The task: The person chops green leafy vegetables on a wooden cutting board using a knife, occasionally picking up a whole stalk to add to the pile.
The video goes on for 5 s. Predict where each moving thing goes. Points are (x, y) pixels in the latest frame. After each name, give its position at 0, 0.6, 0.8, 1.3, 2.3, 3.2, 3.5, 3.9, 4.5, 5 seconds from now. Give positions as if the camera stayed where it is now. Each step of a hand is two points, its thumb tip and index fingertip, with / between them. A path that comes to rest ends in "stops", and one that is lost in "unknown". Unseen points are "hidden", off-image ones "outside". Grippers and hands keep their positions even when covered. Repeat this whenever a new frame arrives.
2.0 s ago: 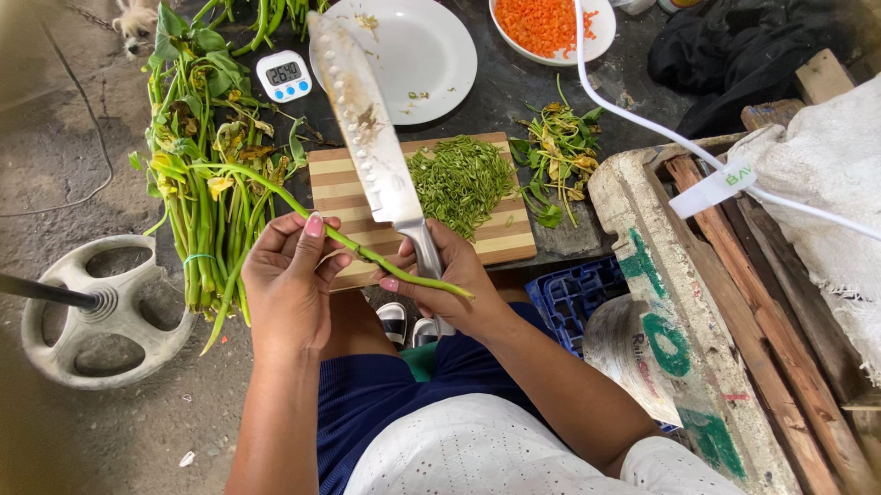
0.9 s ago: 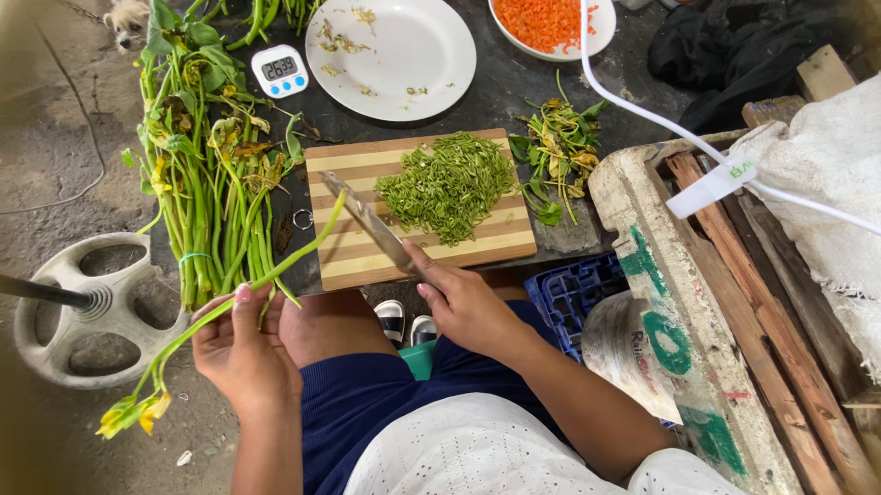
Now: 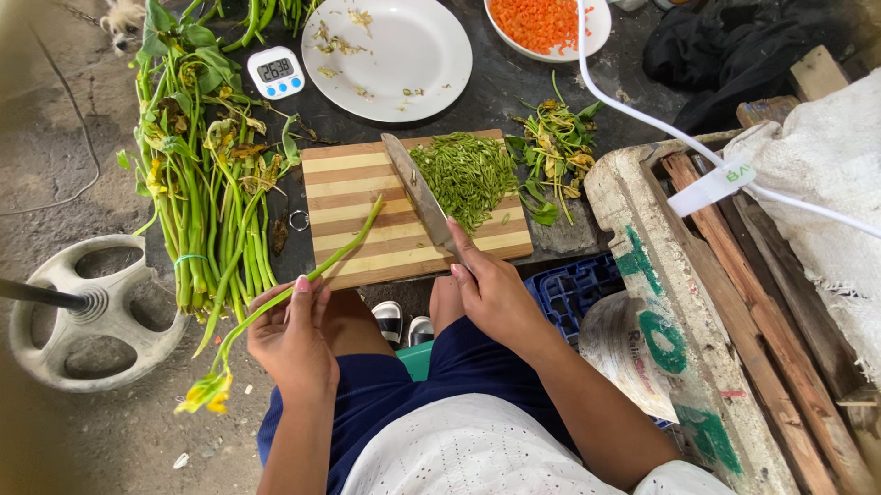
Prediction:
large steel kitchen knife: (423, 201) (397, 216) (396, 219) (406, 218) (392, 239) (391, 215) (391, 215) (400, 232) (388, 209) (389, 218)
long green stalk with yellowed leaves: (292, 290) (297, 302) (285, 345) (368, 221) (370, 222) (331, 428) (336, 421) stops
left hand: (300, 284)/(293, 283) (372, 319)/(363, 330) (383, 281)/(371, 283) (363, 237)/(359, 228) (357, 261)/(362, 221) (360, 259)/(367, 216) (367, 254)/(371, 215) stops
right hand: (452, 269)/(450, 214) (434, 287)/(425, 233) (433, 289)/(426, 235) (445, 283)/(439, 233) (429, 315)/(423, 255) (420, 271)/(415, 218) (424, 281)/(419, 226) (433, 302)/(428, 245) (420, 271)/(415, 218) (424, 288)/(419, 234)

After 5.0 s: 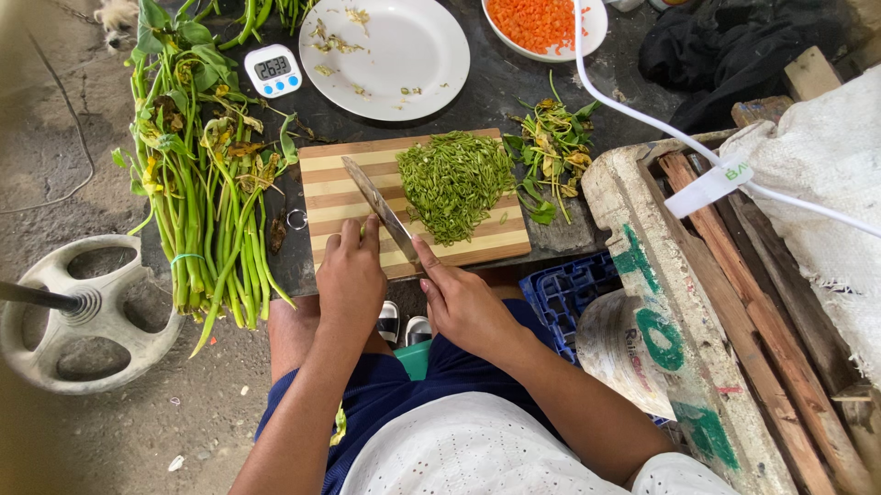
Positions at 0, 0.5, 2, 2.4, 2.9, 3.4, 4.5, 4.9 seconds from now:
large steel kitchen knife: (388, 217) (400, 240) (401, 241) (405, 240) (404, 247) (386, 204) (380, 212) (391, 220)
right hand: (423, 287)/(418, 233) (440, 305)/(430, 250) (439, 308)/(431, 253) (445, 308)/(438, 254) (446, 317)/(435, 260) (423, 272)/(417, 219) (417, 271)/(409, 219) (430, 282)/(422, 227)

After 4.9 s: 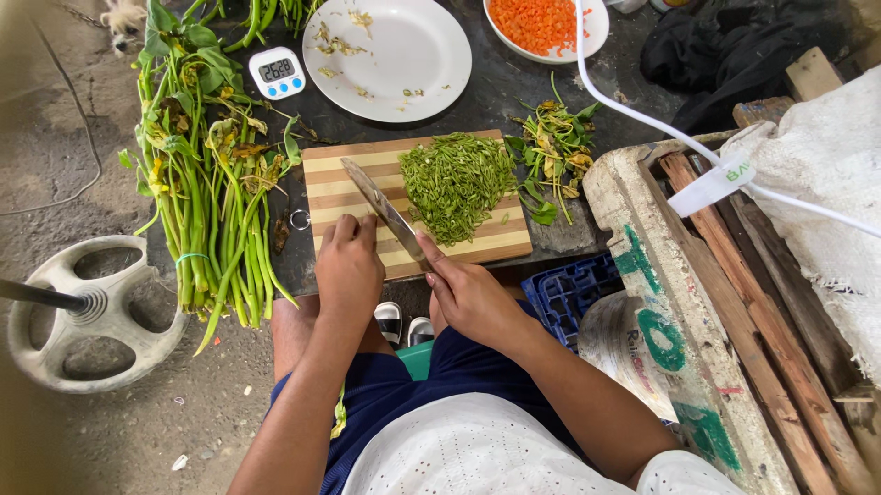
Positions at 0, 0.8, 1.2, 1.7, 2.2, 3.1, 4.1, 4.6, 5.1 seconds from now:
large steel kitchen knife: (390, 217) (399, 238) (370, 201) (382, 215) (395, 233) (392, 218) (384, 223) (374, 206) (383, 215)
long green stalk with yellowed leaves: (340, 410) (337, 412) (335, 409) (338, 408) (339, 407) (338, 400) (341, 395) (352, 368) (341, 380)
left hand: (365, 246)/(370, 218) (362, 249)/(368, 216) (362, 246)/(366, 216) (362, 251)/(366, 220) (362, 250)/(366, 220) (364, 235)/(368, 218) stops
right hand: (428, 279)/(420, 224) (441, 299)/(429, 248) (411, 264)/(401, 213) (419, 275)/(409, 224) (436, 293)/(425, 244) (430, 280)/(421, 227) (422, 286)/(411, 234) (416, 271)/(405, 216) (424, 276)/(414, 224)

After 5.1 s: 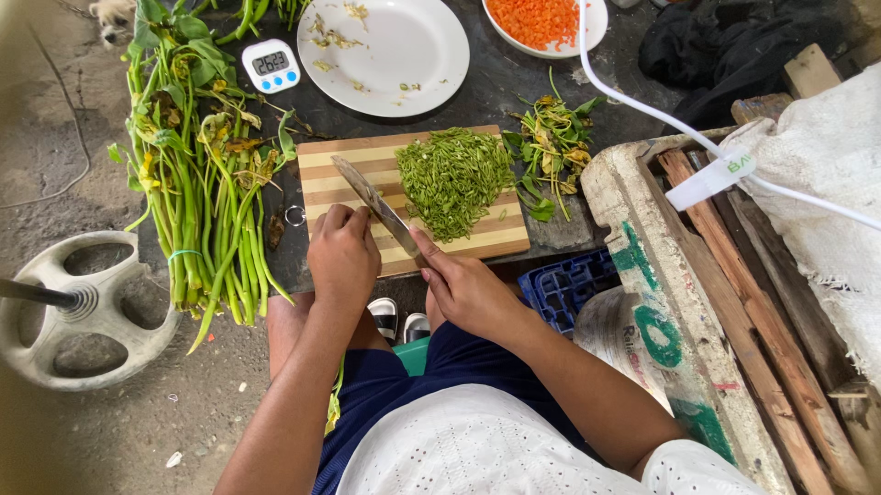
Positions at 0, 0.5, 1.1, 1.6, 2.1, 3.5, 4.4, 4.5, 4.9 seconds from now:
large steel kitchen knife: (384, 213) (391, 225) (375, 207) (384, 217) (393, 231) (387, 218) (375, 204) (382, 213) (392, 218)
long green stalk with yellowed leaves: (340, 378) (345, 376) (354, 362) (352, 364) (354, 361) (349, 363) (351, 355) stops
right hand: (425, 274)/(415, 222) (429, 287)/(418, 234) (417, 270)/(405, 214) (423, 277)/(413, 224) (433, 296)/(422, 242) (427, 279)/(418, 225) (415, 266)/(405, 211) (424, 277)/(412, 222) (432, 279)/(419, 224)

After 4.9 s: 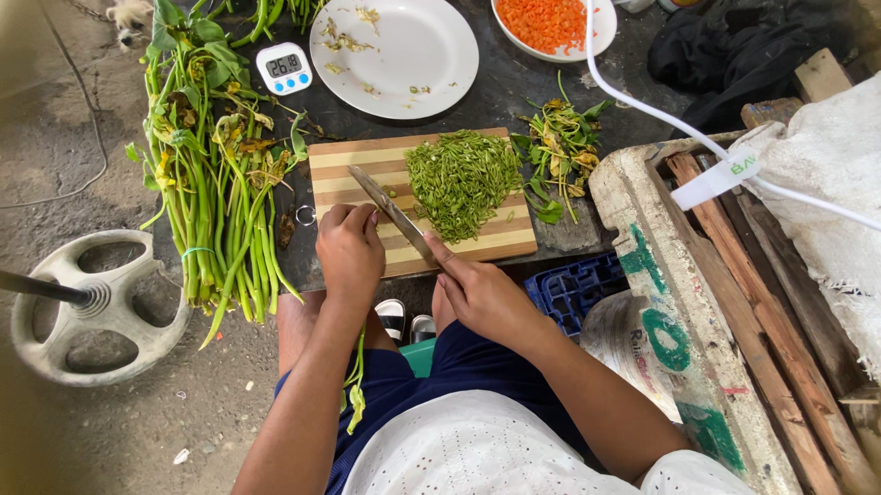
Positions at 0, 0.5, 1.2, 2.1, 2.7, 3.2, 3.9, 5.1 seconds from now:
large steel kitchen knife: (399, 220) (396, 222) (382, 209) (394, 221) (383, 212) (394, 226) (395, 210) (371, 196)
right hand: (438, 281)/(426, 226) (437, 285)/(428, 228) (418, 271)/(408, 217) (435, 281)/(424, 228) (424, 275)/(412, 221) (438, 284)/(423, 230) (436, 268)/(424, 213) (411, 260)/(398, 204)

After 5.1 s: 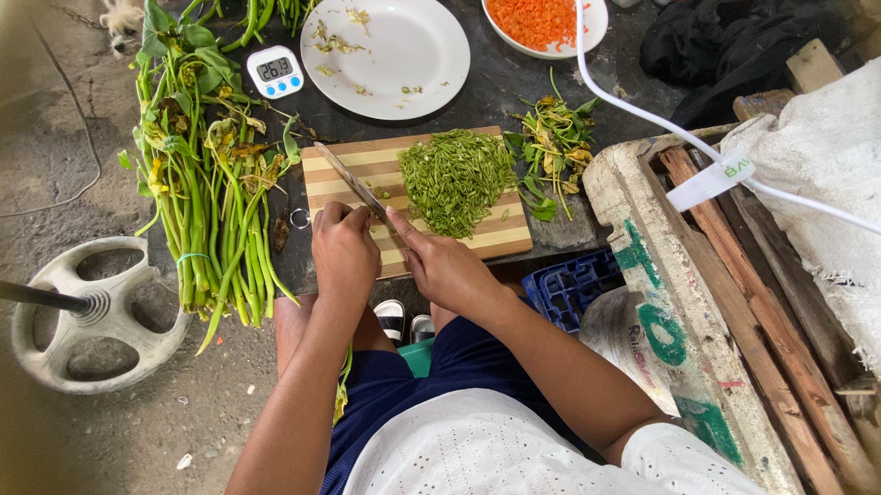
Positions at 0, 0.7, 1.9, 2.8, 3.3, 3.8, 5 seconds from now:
large steel kitchen knife: (363, 194) (382, 208) (387, 213) (395, 227) (382, 212) (388, 219) (392, 220)
right hand: (406, 257)/(391, 202) (422, 270)/(409, 216) (428, 272)/(414, 218) (439, 289)/(426, 235) (424, 273)/(411, 221) (430, 281)/(418, 225) (436, 280)/(423, 227)

